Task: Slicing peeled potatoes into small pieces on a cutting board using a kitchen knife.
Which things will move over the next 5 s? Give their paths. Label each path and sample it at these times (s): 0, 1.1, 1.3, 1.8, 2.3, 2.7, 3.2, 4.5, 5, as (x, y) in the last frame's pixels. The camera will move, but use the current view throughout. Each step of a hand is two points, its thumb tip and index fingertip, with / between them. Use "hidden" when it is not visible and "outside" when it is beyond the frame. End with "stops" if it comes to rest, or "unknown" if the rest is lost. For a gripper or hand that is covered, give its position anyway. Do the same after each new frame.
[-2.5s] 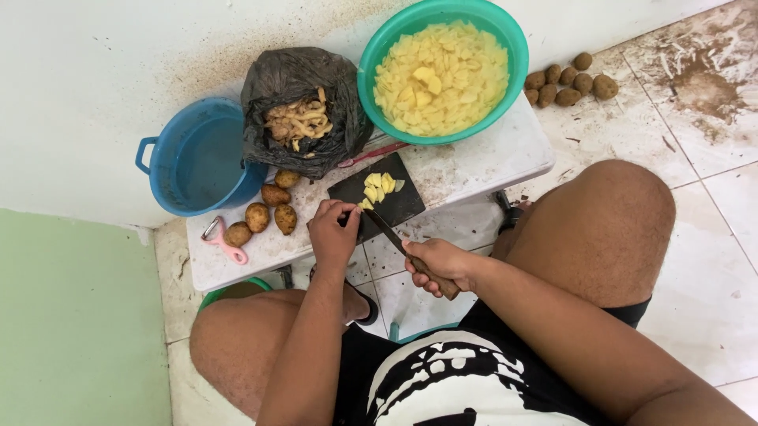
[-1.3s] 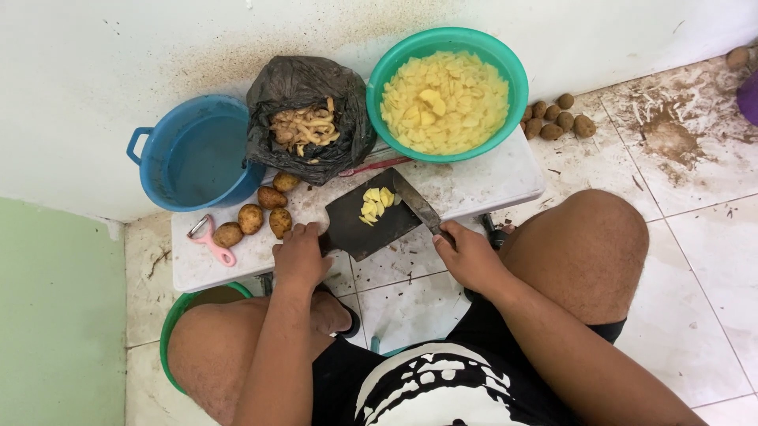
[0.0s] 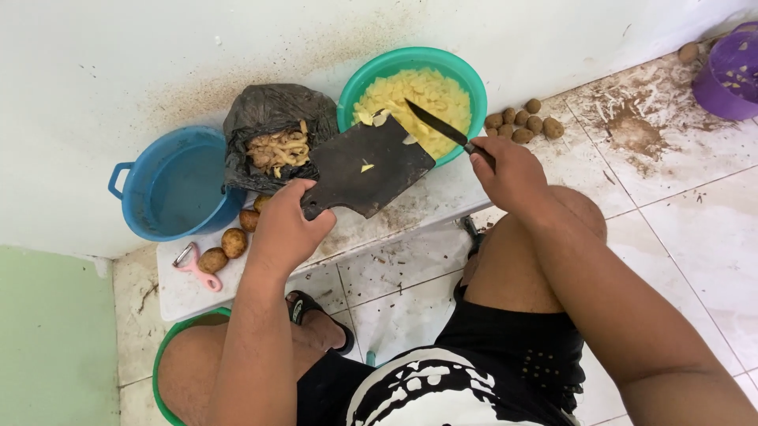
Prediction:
kitchen knife with wooden handle: (448, 130) (417, 156) (440, 128) (429, 158) (415, 172) (459, 130) (454, 118) (433, 130) (391, 202)
black cutting board: (371, 167) (382, 182) (378, 174) (367, 181) (356, 198) (356, 251) (366, 220) stops
peeled potato chunk: hidden hidden hidden hidden hidden hidden hidden (352, 195) (346, 231)
left hand: (325, 210)/(315, 187) (340, 221)/(331, 195) (333, 222)/(325, 197) (326, 229)/(320, 206) (317, 246)/(310, 225) (306, 281)/(306, 257) (369, 173)/(372, 167) (347, 205)/(346, 197) (345, 237)/(342, 231)
right hand: (474, 158)/(472, 145) (448, 175)/(444, 159) (462, 156)/(460, 144) (461, 181)/(457, 169) (444, 191)/(442, 178) (485, 163)/(477, 159) (480, 153)/(469, 151) (456, 157)/(443, 166) (418, 227)/(408, 237)

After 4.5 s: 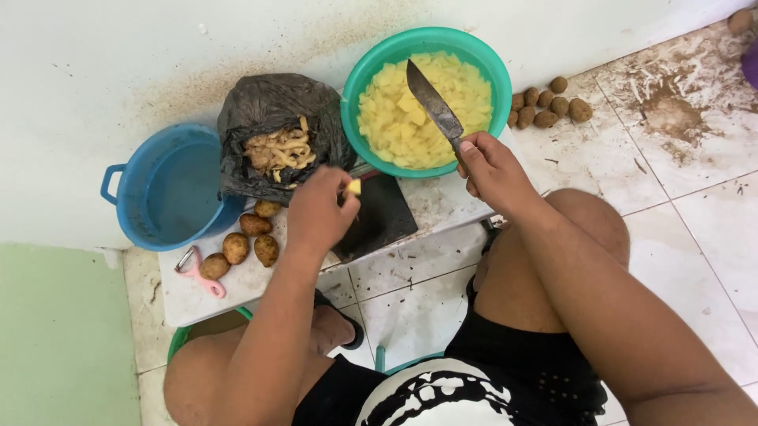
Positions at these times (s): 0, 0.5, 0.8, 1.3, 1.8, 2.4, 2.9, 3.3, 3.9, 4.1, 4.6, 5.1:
kitchen knife with wooden handle: (442, 115) (395, 196) (375, 245) (364, 250) stops
peeled potato chunk: (354, 187) (350, 223) stops
left hand: (349, 198)/(348, 189) (349, 229)/(346, 223) (350, 228)/(349, 219) (351, 231)/(348, 226) (348, 232)/(348, 221) stops
right hand: (468, 145)/(454, 154) (425, 223)/(414, 233) (390, 256)/(387, 286) (380, 264)/(378, 295) (380, 264)/(378, 295) (382, 261)/(380, 291) (385, 267)/(381, 298) stops

